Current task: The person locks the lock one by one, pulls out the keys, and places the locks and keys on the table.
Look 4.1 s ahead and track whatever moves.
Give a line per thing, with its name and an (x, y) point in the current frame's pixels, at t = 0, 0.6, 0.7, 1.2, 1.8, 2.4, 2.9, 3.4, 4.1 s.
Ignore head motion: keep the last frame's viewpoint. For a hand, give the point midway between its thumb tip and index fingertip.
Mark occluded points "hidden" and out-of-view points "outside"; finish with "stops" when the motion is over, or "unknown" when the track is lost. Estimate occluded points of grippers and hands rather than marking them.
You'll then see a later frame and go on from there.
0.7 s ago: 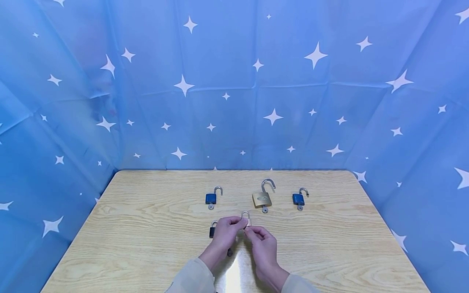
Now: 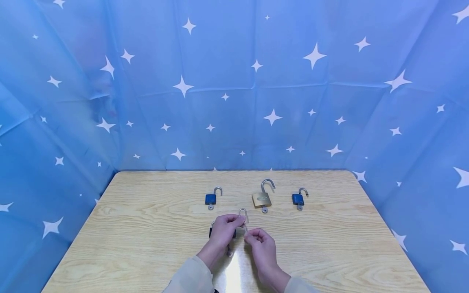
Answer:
small brass padlock: (243, 219) (241, 221) (242, 223) (248, 230) stops
small silver key: (246, 232) (252, 231) (253, 229) (257, 230) (256, 228) (256, 232) (254, 237) (248, 247) (248, 248)
left hand: (250, 220) (248, 223) (249, 225) (255, 232) (250, 232) (249, 235) (249, 229) (229, 220) (217, 220)
right hand: (251, 235) (257, 232) (258, 232) (261, 232) (261, 232) (262, 236) (260, 241) (256, 251) (258, 252)

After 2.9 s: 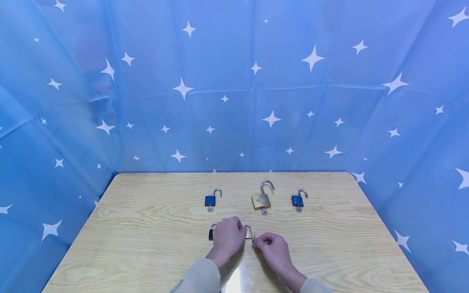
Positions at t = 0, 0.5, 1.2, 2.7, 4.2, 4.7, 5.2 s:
small silver key: (254, 238) (248, 248) (248, 250) stops
blue padlock: (210, 200) (210, 200) (210, 200) (211, 201) (211, 203) (217, 202) (230, 213)
silver key: (210, 209) (210, 209) (210, 209) hidden hidden (217, 212) (231, 224)
left hand: (248, 230) (229, 221) (217, 221) (214, 206) (216, 205) (221, 202) (235, 213)
right hand: (260, 243) (256, 252) (258, 254) (265, 227) (269, 226) (269, 224) (270, 214)

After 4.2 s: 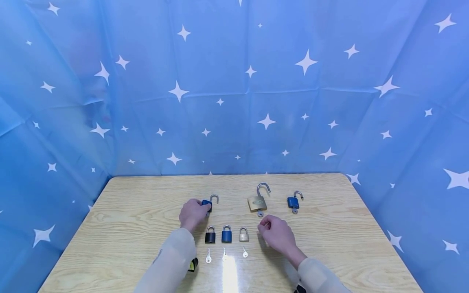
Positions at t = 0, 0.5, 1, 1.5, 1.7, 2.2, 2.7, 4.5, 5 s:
blue padlock: (207, 205) (213, 205) (226, 215) (240, 225) (241, 226) (243, 228) (245, 229) (247, 232) (245, 228)
silver key: hidden (213, 215) (227, 226) (240, 237) (241, 239) (241, 239) (244, 241) (246, 245) (245, 240)
left hand: (212, 207) (217, 205) (231, 216) (245, 226) (247, 227) (249, 229) (253, 230) (254, 235) (253, 229)
right hand: (265, 227) (265, 226) (266, 216) (259, 207) (256, 207) (253, 212) (251, 211) (252, 218) (259, 222)

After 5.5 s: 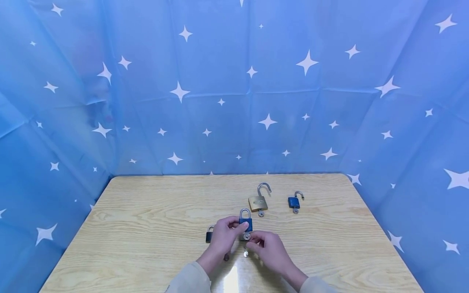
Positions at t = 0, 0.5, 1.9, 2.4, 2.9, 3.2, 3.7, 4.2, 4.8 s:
blue padlock: (245, 224) (248, 225) (251, 225) (254, 225) (259, 230) (260, 232) stops
silver key: (247, 236) (250, 237) (253, 245) (256, 250) (264, 249) (266, 248) (265, 249) stops
left hand: (253, 224) (256, 224) (259, 224) (260, 226) (265, 233) (265, 234) (263, 236) (262, 227) (242, 228)
right hand: (252, 243) (256, 236) (259, 250) (262, 252) (270, 253) (272, 252) (272, 252) (271, 253) (270, 256)

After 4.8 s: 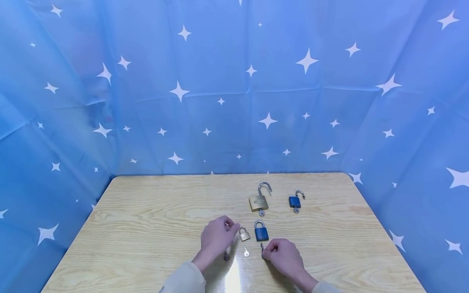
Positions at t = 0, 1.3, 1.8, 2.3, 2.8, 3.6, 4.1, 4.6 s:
left hand: (243, 227) (233, 230) (232, 228) (240, 217) (255, 209) (264, 206) (259, 207) (255, 205)
right hand: (270, 256) (273, 254) (274, 248) (282, 234) (287, 228) (288, 228) (287, 229) (285, 231)

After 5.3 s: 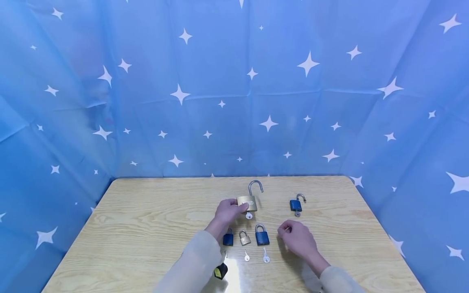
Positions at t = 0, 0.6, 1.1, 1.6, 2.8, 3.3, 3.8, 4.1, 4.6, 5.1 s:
large brass padlock with key: (247, 203) (247, 226) (252, 232) (257, 235) (258, 238) (260, 240) (258, 237) stops
left hand: (252, 205) (252, 226) (257, 232) (262, 236) (265, 238) (267, 239) (266, 235) stops
right hand: (285, 231) (281, 217) (275, 208) (259, 210) (262, 210) (264, 212) (261, 210) (263, 212) (266, 219) (263, 217)

